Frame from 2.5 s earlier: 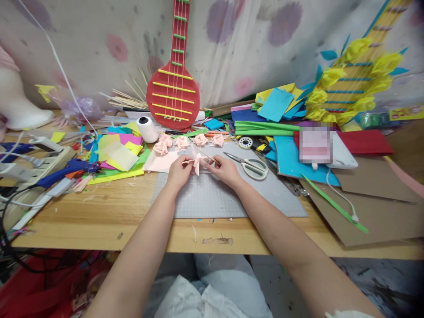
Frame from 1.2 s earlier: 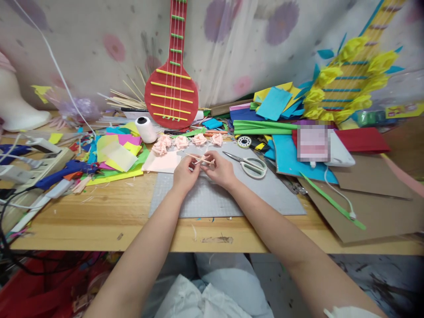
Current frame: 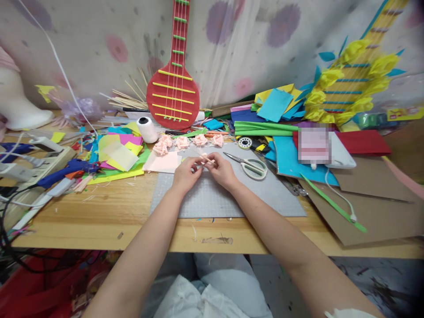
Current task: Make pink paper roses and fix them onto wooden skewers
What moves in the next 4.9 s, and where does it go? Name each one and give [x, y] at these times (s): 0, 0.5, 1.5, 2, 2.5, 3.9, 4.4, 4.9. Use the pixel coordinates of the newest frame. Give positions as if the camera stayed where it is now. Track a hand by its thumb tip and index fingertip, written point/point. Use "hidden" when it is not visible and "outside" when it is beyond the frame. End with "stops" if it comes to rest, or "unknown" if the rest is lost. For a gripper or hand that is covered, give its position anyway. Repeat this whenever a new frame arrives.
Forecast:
thin wooden skewer: [207, 159] [216, 154] [212, 155] [215, 154] [215, 154] [209, 155] stops
left hand: [201, 169]/[204, 162] [204, 163]/[204, 157] [205, 163]/[204, 157] [205, 165]/[208, 158] [204, 166]/[207, 158] [202, 165]/[205, 157] [199, 165]/[199, 157] [198, 164]/[198, 155]

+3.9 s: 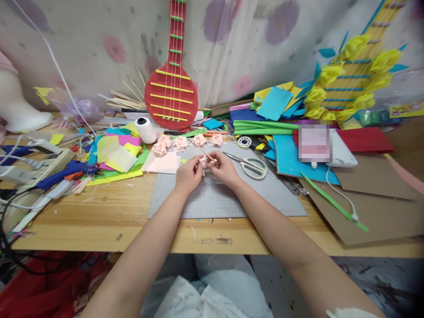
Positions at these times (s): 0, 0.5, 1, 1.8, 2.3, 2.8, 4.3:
folded pink paper flower: [203, 162] [202, 163] [201, 163] [197, 159] [193, 155] [191, 156] [201, 162]
thin wooden skewer: [208, 155] [206, 155] [208, 156] [212, 155] [199, 163] [199, 163] hidden
left hand: [201, 165]/[204, 157] [198, 165]/[198, 157] [197, 164]/[197, 155] [194, 156]/[196, 162] [190, 158]/[188, 160] [192, 158]/[183, 157] [195, 159]/[193, 155]
right hand: [209, 165]/[207, 160] [205, 166]/[205, 160] [206, 165]/[205, 161] [208, 163]/[205, 158] [202, 166]/[201, 172] [201, 167]/[199, 167] [207, 168]/[203, 175]

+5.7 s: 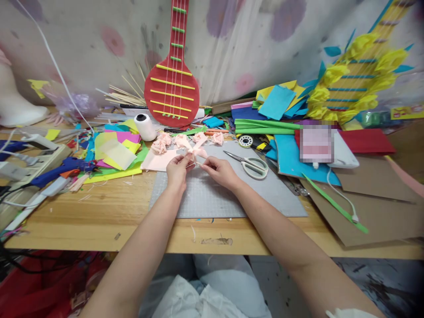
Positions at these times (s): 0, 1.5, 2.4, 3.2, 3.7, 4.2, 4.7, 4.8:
folded pink paper flower: [193, 150] [196, 159] [195, 160] [195, 161] [198, 161] [196, 160] stops

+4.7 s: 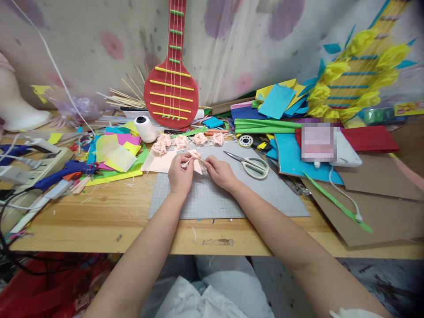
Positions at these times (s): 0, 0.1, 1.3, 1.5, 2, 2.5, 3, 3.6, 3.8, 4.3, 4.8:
folded pink paper flower: [193, 160] [194, 159] [192, 162] [192, 163] [192, 162] [192, 163] [189, 157] [184, 155] [195, 158] [204, 155] [201, 158]
thin wooden skewer: [201, 160] [202, 160] hidden hidden hidden hidden hidden [207, 152] [207, 155] [211, 153] [206, 157]
left hand: [192, 159]/[190, 162] [192, 159]/[190, 161] [190, 160]/[188, 159] [190, 160]/[188, 159] [189, 161]/[186, 159] [190, 161]/[187, 159] [187, 158]/[182, 158] [181, 157]/[175, 153] [190, 158]/[183, 153] [196, 160]/[185, 152] [197, 164]/[196, 158]
right hand: [204, 163]/[203, 166] [204, 163]/[203, 166] [203, 168]/[194, 157] [201, 169]/[193, 158] [200, 169]/[192, 158] [200, 169]/[192, 158] [200, 168]/[197, 150] [211, 161]/[208, 160] [205, 163]/[206, 161] [211, 160]/[213, 163] [208, 163]/[210, 166]

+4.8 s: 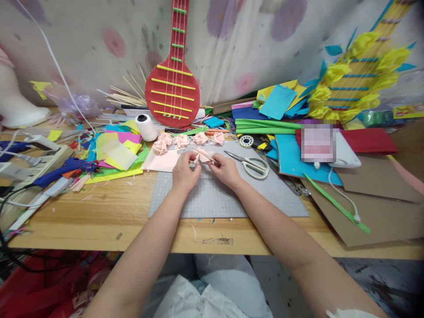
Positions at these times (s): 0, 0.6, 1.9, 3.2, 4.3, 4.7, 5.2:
left hand: [197, 163]/[197, 158] [193, 159]/[188, 157] [199, 169]/[200, 154] [203, 165]/[205, 159] stops
right hand: [208, 163]/[210, 166] [209, 163]/[209, 163] [206, 165]/[202, 157] [207, 162]/[202, 159] stops

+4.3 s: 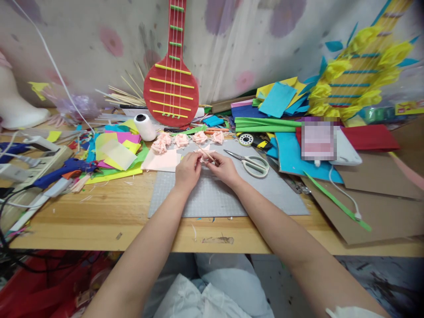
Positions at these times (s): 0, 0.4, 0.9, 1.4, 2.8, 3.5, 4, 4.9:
thin wooden skewer: [208, 155] [208, 157] [205, 155] [208, 154] [213, 154] [209, 155] [205, 157] [199, 166]
left hand: [198, 162]/[202, 157] [200, 163]/[204, 158] [198, 163]/[204, 158] [198, 164]/[201, 155] [203, 164]/[198, 153] [195, 161]/[197, 159] [200, 153]/[198, 150] [198, 156]/[196, 159]
right hand: [205, 163]/[202, 159] [208, 162]/[203, 159] [209, 162]/[204, 159] [208, 161]/[205, 157] [214, 154]/[214, 161] [215, 158]/[213, 159] [214, 159]/[212, 159] [209, 163]/[208, 165]

